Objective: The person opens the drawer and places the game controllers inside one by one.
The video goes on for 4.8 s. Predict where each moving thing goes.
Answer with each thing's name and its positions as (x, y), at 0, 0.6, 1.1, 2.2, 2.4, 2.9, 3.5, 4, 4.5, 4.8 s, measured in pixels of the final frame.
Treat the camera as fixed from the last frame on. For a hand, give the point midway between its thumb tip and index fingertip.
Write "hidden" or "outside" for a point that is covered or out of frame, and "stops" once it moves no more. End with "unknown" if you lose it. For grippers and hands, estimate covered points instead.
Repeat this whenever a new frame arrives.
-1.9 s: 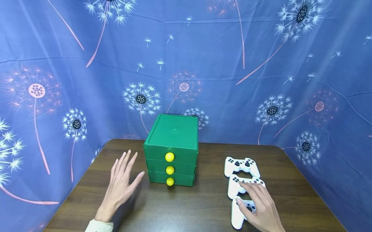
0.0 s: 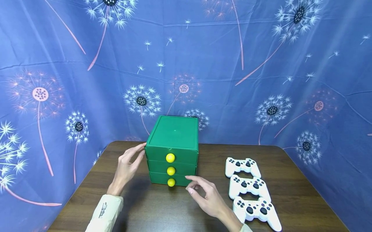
green drawer with yellow knob: (171, 155) (171, 155) (171, 155) (171, 155) (171, 156) (171, 158) (170, 161) (170, 163) (170, 165) (169, 166)
right hand: (190, 184) (179, 167) (173, 162) (170, 160) (170, 160) (169, 163) (169, 166) (168, 168) (168, 170) (168, 171)

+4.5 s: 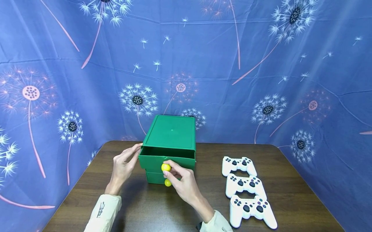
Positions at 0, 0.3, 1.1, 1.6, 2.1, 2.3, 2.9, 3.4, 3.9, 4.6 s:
green drawer with yellow knob: (167, 165) (167, 166) (166, 169) (165, 171) (165, 174) (165, 175) (164, 178) (163, 180) (163, 183) (163, 185)
right hand: (165, 170) (165, 172) (165, 175) (165, 178) (164, 181) (164, 182) (163, 186) (163, 189) (163, 191) (162, 195)

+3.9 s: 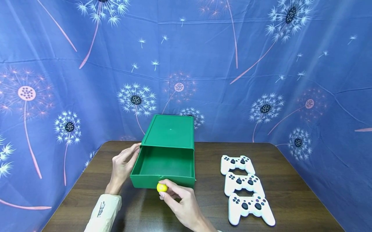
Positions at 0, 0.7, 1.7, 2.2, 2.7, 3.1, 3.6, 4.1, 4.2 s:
right hand: (162, 191) (162, 194) (164, 195) (171, 200) (183, 205) (189, 207) (201, 208) (209, 201) (211, 201)

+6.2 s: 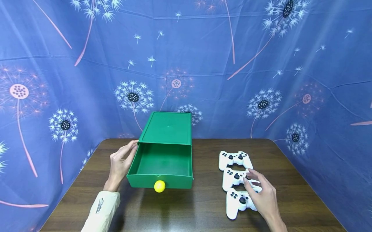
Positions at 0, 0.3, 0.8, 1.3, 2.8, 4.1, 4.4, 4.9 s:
right hand: (252, 176) (256, 175) (258, 174) (260, 171) (263, 166) (260, 162) stops

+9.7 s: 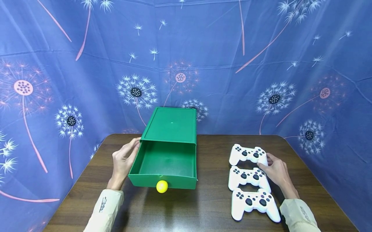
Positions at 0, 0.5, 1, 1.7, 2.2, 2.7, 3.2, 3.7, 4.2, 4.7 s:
white game controller: (249, 154) (250, 154) (250, 156) (244, 156) (241, 153) (235, 150) (222, 151) (210, 154) (204, 155) (196, 155)
right hand: (269, 160) (270, 161) (271, 164) (266, 164) (263, 161) (257, 157) (244, 157) (231, 159) (226, 160) (218, 161)

